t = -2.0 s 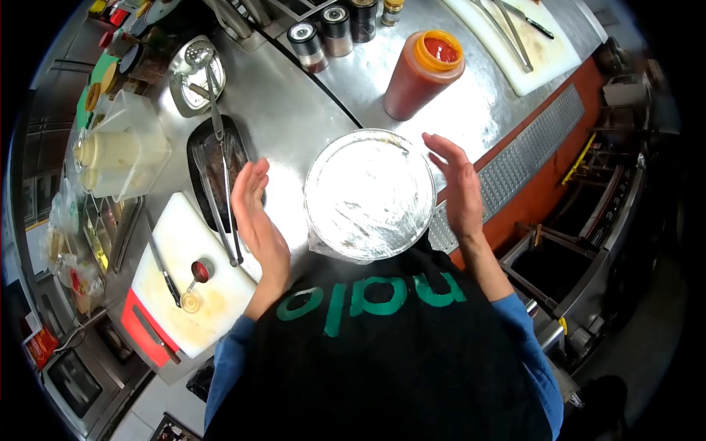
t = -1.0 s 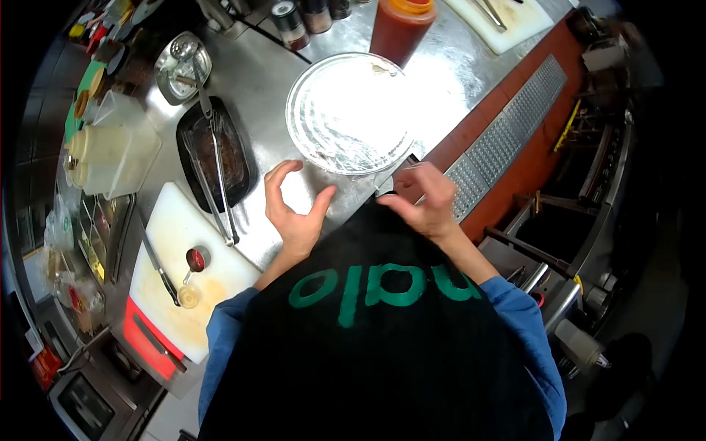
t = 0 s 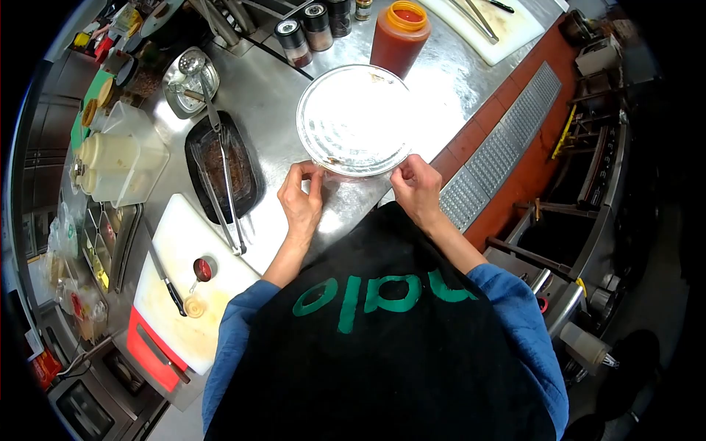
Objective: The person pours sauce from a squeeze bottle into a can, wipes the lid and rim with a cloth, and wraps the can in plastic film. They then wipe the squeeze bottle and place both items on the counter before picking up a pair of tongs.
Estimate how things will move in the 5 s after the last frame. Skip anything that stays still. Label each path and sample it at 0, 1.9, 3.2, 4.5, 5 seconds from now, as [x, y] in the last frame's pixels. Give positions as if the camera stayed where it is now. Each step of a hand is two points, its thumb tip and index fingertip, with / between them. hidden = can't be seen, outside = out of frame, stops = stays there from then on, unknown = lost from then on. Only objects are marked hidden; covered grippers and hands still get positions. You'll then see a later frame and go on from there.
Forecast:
translucent nozzle cap: [195, 305] [195, 305] [370, 156] [399, 33] [402, 33]
left hand: [319, 171]/[314, 171] [250, 214]/[233, 207] [355, 96]/[358, 73] [419, 57]/[386, 17] [419, 58]/[387, 18]
right hand: [399, 170]/[404, 170] [436, 149]/[425, 142] [402, 178]/[400, 86] [418, 30]/[403, 1] [423, 24]/[405, 5]

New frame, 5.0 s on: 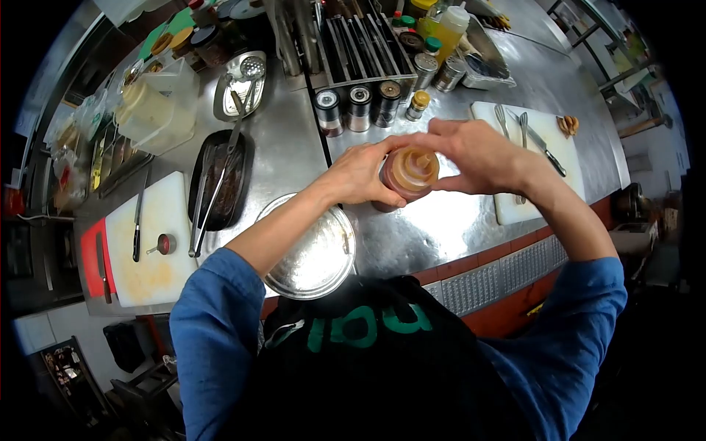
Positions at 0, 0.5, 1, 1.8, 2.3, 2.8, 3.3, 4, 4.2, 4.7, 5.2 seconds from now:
squeeze bottle of red sauce: [400, 180] [402, 181] [402, 179] [404, 178] [403, 180] [405, 181] [405, 179] [390, 196] [383, 196] [398, 144] [188, 79]
translucent nozzle cap: [416, 166] [418, 169] [416, 168] [417, 168] [416, 170] [417, 171] [416, 170] [397, 184] [399, 182] [450, 127] [185, 32]
left hand: [401, 208]/[405, 149] [402, 208]/[408, 150] [400, 207]/[406, 151] [404, 207]/[408, 151] [403, 207]/[403, 154] [404, 207]/[401, 156] [405, 205]/[401, 159] [390, 199]/[388, 134] [267, 199]/[237, 154] [144, 267]/[139, 258] [123, 159]/[120, 152]
right hand: [421, 182]/[429, 145] [421, 186]/[430, 142] [412, 211]/[415, 150] [409, 202]/[420, 154] [408, 196]/[424, 152] [409, 207]/[415, 151] [399, 197]/[418, 159] [412, 192]/[422, 144] [404, 193]/[416, 147] [470, 112]/[478, 116] [244, 8]/[270, 15]

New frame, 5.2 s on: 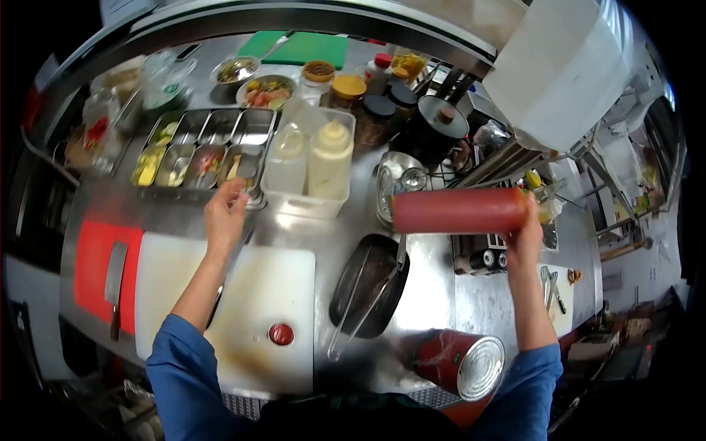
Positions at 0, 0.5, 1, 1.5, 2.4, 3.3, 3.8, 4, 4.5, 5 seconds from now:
large tin can with red and green label: [459, 364] [459, 364] [459, 364] [459, 364] [459, 364] [433, 346] [443, 356] stops
squeeze bottle of red sauce: [458, 211] [361, 109] [307, 125] [314, 130] hidden hidden hidden hidden hidden hidden
translucent nozzle cap: [528, 208] [421, 91] [318, 108] [319, 118] hidden hidden hidden hidden hidden hidden
left hand: [248, 198]/[242, 182] [270, 181]/[272, 169] [282, 204]/[278, 183] [200, 314]/[190, 296] [427, 408]/[431, 379] [407, 352]/[414, 339] [363, 401]/[360, 401] [438, 411]/[431, 410] [484, 361]/[476, 360] [504, 337]/[503, 332]
right hand: [529, 196]/[517, 196] [423, 91]/[427, 93] [334, 115]/[339, 104] [531, 250]/[528, 226] [435, 417]/[435, 413] [448, 423]/[447, 424] [497, 379]/[492, 379] [495, 377]/[490, 375] [514, 369]/[508, 368] [558, 369]/[552, 370]

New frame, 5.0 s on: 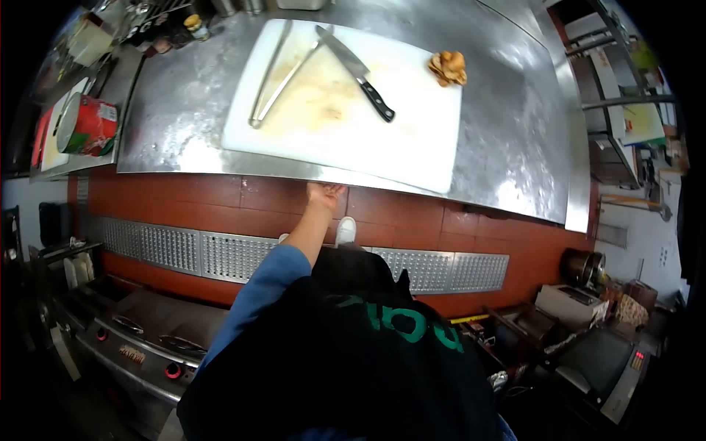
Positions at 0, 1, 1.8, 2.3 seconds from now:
stainless steel fridge door: [331, 186] [269, 234] [228, 227] [228, 227]
left hand: [312, 173]/[327, 172] [252, 271]/[249, 270] [98, 178]/[107, 180] [92, 155]/[102, 148]
right hand: [430, 289]/[430, 288] [439, 294]/[440, 293] [118, 120]/[130, 117] [89, 97]/[101, 88]

